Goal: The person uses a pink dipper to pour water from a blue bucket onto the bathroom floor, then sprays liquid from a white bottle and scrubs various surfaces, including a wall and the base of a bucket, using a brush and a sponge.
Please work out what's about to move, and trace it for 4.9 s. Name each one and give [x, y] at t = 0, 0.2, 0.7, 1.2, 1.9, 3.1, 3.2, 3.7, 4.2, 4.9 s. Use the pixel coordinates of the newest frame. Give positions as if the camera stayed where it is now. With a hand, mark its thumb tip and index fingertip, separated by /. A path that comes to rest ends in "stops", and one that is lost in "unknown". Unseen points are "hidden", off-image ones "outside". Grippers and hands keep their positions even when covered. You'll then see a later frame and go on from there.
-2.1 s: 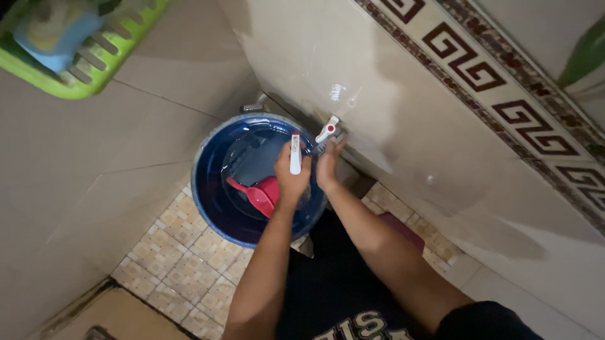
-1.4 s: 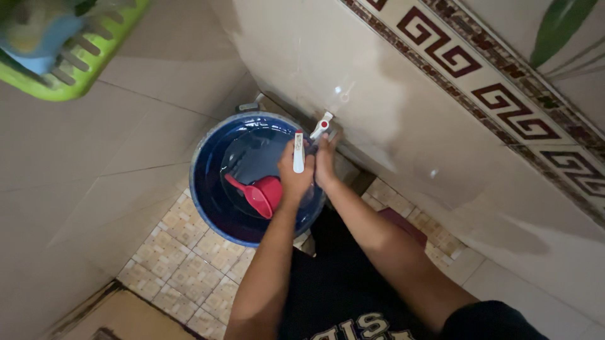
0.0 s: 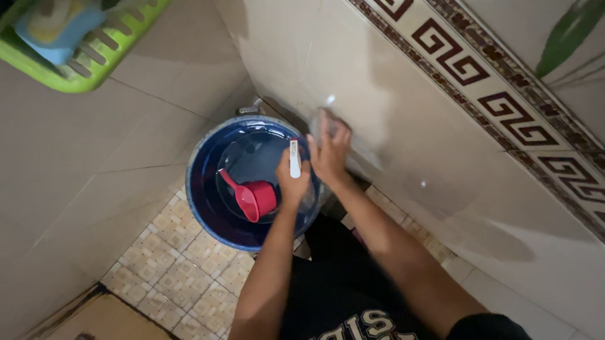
clear spray bottle with white trigger head: [295, 168] [299, 171] [295, 180] [282, 192] [264, 215] [226, 303] [226, 311] [216, 311] [215, 291] [243, 274]
small gray scrub brush: [322, 126] [326, 141] [321, 141] [321, 134] [305, 152] [273, 275] [271, 284] [247, 264] [275, 246] [297, 236]
left hand: [305, 160]/[299, 147] [309, 164]/[304, 153] [303, 172]/[299, 161] [291, 185]/[287, 175] [274, 211]/[270, 200] [234, 298]/[233, 288] [234, 305]/[234, 294] [223, 306]/[221, 294] [222, 286]/[221, 274] [250, 269]/[249, 260]
right hand: [307, 137]/[319, 114] [316, 150]/[331, 126] [310, 150]/[315, 128] [304, 147]/[309, 122] [293, 161]/[308, 137] [275, 270]/[283, 259] [271, 277]/[283, 267] [242, 270]/[253, 255] [267, 248]/[280, 238] [288, 241]/[298, 229]

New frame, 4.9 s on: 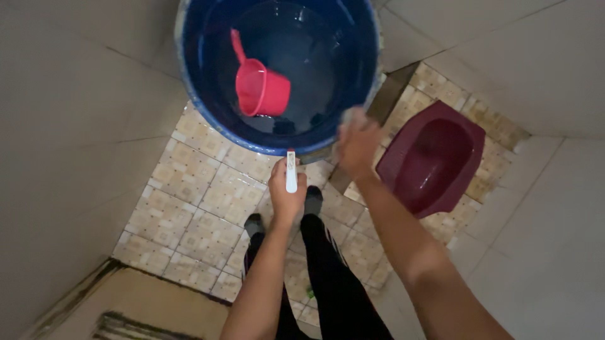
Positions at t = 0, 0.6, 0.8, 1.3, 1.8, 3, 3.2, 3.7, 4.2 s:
clear spray bottle with white trigger head: [291, 182] [315, 160] [318, 155] [331, 130] [334, 96] [343, 27] [338, 29] [348, 37] [350, 35]
small gray scrub brush: [351, 122] [372, 121] [345, 128] [363, 105] [385, 35] outside outside [373, 13] [384, 46]
left hand: [299, 174]/[295, 162] [324, 153]/[322, 142] [327, 149]/[326, 139] [341, 125]/[340, 111] [349, 91]/[349, 76] [354, 21]/[354, 6] [349, 24]/[349, 8] [359, 32]/[358, 17] [361, 33]/[362, 19]
right hand: [339, 132]/[352, 111] [363, 123]/[379, 104] [339, 132]/[352, 109] [352, 110]/[367, 87] [372, 43]/[391, 18] [351, 10]/outside outside [365, 17]/outside [383, 42]/[393, 35]

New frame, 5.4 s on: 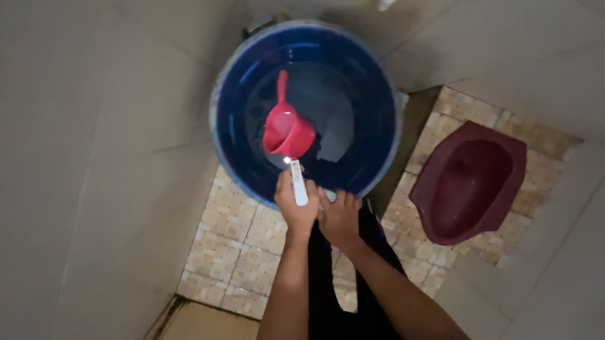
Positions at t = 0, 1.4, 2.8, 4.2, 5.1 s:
clear spray bottle with white trigger head: [300, 193] [250, 258] [257, 263] [252, 244] [231, 225]
small gray scrub brush: [333, 197] [272, 210] [270, 191] [239, 184] [217, 127]
left hand: [306, 179]/[300, 166] [254, 248]/[247, 240] [258, 255]/[248, 247] [253, 234]/[246, 227] [235, 214]/[228, 207]
right hand: [322, 211]/[320, 186] [274, 224]/[259, 207] [281, 205]/[280, 198] [245, 194]/[223, 184] [219, 146]/[208, 126]

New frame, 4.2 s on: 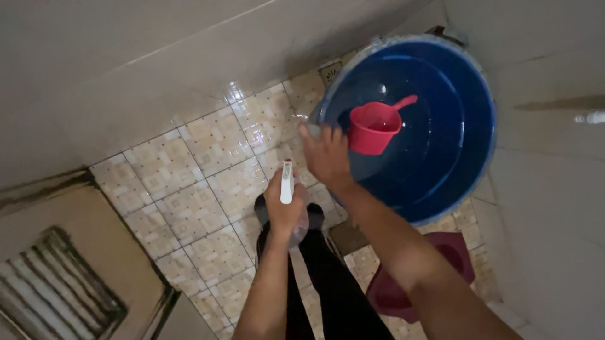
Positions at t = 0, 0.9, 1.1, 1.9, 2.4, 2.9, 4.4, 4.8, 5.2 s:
clear spray bottle with white trigger head: [286, 192] [290, 160] [293, 154] [355, 116] [368, 122] [369, 123] [260, 186] [271, 210] [279, 239]
small gray scrub brush: [316, 131] [349, 70] [323, 90] [373, 44] [453, 41] [464, 40] [320, 145] [337, 175] [354, 201]
left hand: [296, 184]/[294, 173] [303, 154]/[302, 143] [306, 147]/[304, 135] [368, 112]/[369, 98] [380, 119]/[382, 106] [381, 118]/[383, 106] [273, 182]/[273, 172] [287, 203]/[288, 193] [292, 234]/[293, 224]
right hand: [310, 144]/[303, 119] [333, 86]/[343, 61] [319, 103]/[315, 79] [364, 61]/[371, 33] [432, 54]/[454, 29] [441, 52]/[464, 24] [306, 157]/[313, 131] [320, 191]/[324, 167] [338, 210]/[346, 190]

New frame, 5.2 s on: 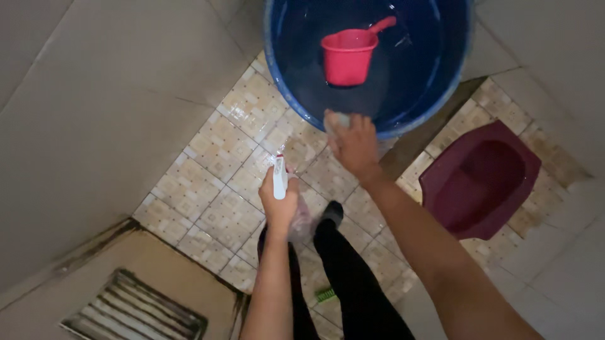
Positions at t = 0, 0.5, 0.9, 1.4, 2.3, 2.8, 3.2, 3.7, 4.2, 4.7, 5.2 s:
clear spray bottle with white trigger head: [280, 188] [292, 186] [281, 169] [289, 144] [278, 126] [284, 141] [283, 148] [288, 143] [293, 141] [298, 141] [300, 140]
small gray scrub brush: [339, 122] [325, 137] [319, 139] [311, 123] [301, 117] [318, 124] [313, 124] [335, 132] [346, 131] [335, 130] [352, 126]
left hand: [291, 179]/[288, 169] [303, 180]/[301, 170] [291, 162]/[289, 151] [296, 141]/[295, 130] [287, 122]/[286, 110] [292, 135]/[292, 123] [292, 143]/[292, 131] [298, 139]/[299, 128] [303, 137]/[304, 126] [309, 136]/[310, 126] [310, 137]/[312, 126]
right hand: [330, 139]/[325, 114] [327, 148]/[308, 135] [313, 142]/[303, 138] [308, 131]/[302, 125] [303, 125]/[289, 119] [317, 135]/[305, 124] [311, 136]/[302, 125] [326, 135]/[326, 128] [336, 131]/[363, 131] [324, 129]/[341, 126] [364, 127]/[361, 118]

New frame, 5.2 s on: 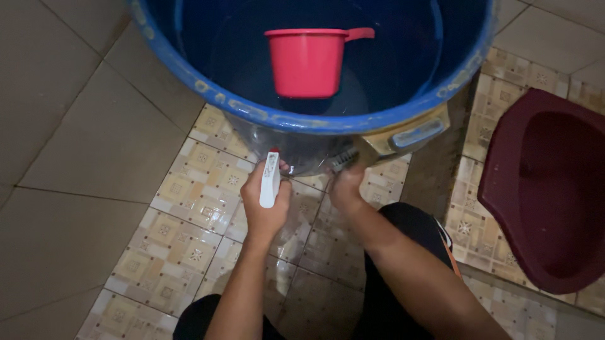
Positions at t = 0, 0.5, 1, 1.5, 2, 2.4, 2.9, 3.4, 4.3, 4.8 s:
clear spray bottle with white trigger head: [268, 192] [263, 195] [334, 193] [359, 184] [360, 176] [371, 168] [377, 158] [391, 147] [369, 169] [349, 201]
small gray scrub brush: [344, 159] hidden hidden hidden [388, 118] [378, 114] [388, 100] [404, 95] [407, 103] hidden
left hand: [284, 181]/[281, 161] [279, 182]/[276, 162] [347, 183]/[346, 164] [371, 171]/[371, 166] [373, 166]/[371, 160] [381, 159]/[379, 143] [388, 152]/[385, 135] [401, 139]/[398, 119] [383, 159]/[381, 144] [358, 186]/[354, 178]
right hand: [362, 152]/[352, 144] [363, 140]/[373, 131] [369, 138]/[367, 133] [389, 133]/[382, 121] [403, 101]/[408, 97] [397, 109]/[397, 100] [412, 88]/[405, 82] [427, 84]/[415, 70] [426, 97]/[422, 83] [408, 131]/[416, 115]

